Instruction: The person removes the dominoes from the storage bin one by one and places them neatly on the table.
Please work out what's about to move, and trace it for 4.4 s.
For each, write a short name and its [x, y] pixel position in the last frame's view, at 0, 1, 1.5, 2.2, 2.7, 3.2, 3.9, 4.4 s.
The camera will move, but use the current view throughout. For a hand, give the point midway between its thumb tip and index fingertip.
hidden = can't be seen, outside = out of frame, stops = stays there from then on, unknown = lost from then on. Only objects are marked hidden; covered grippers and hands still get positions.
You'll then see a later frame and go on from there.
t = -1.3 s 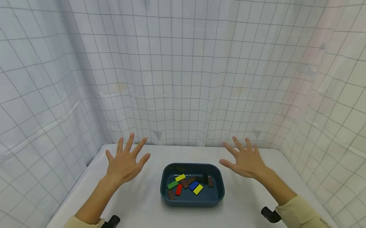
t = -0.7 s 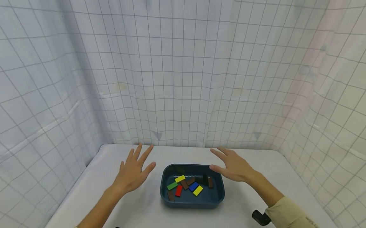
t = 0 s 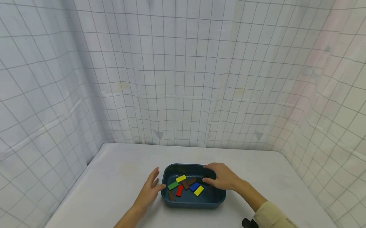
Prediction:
black domino: hidden hidden hidden [204, 173] [206, 172] [221, 171] [234, 176] [234, 177]
left hand: [156, 175] [160, 184] stops
right hand: [197, 173] [198, 183] [197, 180] [196, 172] [198, 170] [214, 166] [226, 171] [226, 173]

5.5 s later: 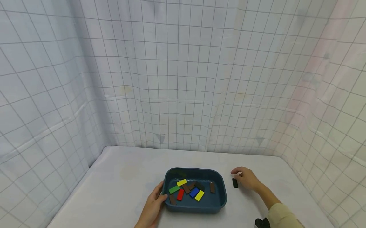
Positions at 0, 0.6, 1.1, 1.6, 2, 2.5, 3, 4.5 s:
black domino: [200, 186] [200, 186] [200, 186] [200, 186] [198, 185] [197, 182] [200, 176] [241, 178]
right hand: [227, 175] [216, 166] [200, 169] [191, 176] [190, 183] [189, 180] [192, 173] [233, 175]

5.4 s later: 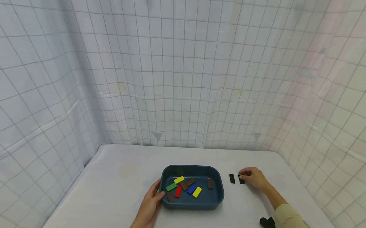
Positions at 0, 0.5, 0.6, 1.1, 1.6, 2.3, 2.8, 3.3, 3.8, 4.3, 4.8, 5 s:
brown domino: [210, 184] [210, 184] [210, 184] [210, 184] [210, 184] [206, 180] [202, 177] [209, 168] [226, 169] [245, 175] [248, 179] [248, 179]
right hand: [233, 175] [232, 170] [230, 169] [212, 164] [197, 174] [198, 185] [194, 179] [202, 163] [218, 164] [234, 170] [239, 174] [239, 175]

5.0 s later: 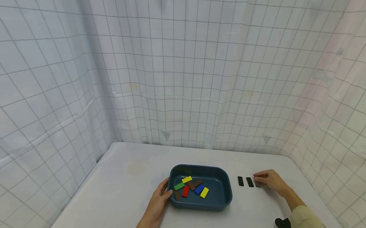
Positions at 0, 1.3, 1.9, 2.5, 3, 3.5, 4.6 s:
yellow domino: [204, 193] [204, 193] [204, 193] [204, 193] [204, 192] [205, 192] [213, 172]
right hand: [248, 177] [245, 172] [227, 168] [200, 179] [198, 190] [200, 192] [208, 174]

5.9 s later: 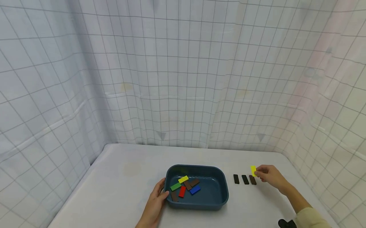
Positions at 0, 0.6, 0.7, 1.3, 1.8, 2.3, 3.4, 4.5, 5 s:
yellow domino: [254, 171] [262, 179] stops
blue domino: [195, 189] [195, 189] [195, 189] [195, 189] [195, 189] [195, 189] [195, 189] [193, 191] [192, 182]
right hand: [248, 173] [256, 179] [256, 180] [257, 181] [252, 176] [239, 171] [197, 175] [186, 190] [186, 181]

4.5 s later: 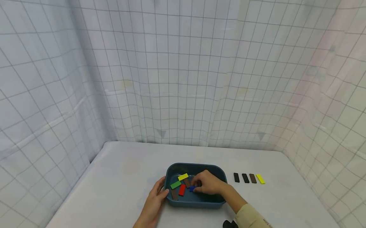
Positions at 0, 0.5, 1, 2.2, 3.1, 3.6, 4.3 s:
blue domino: [193, 189] [192, 180] [195, 170] [234, 176] [239, 192] stops
right hand: [186, 188] [186, 179] [189, 170] [226, 174] [231, 188] [232, 187] [213, 169]

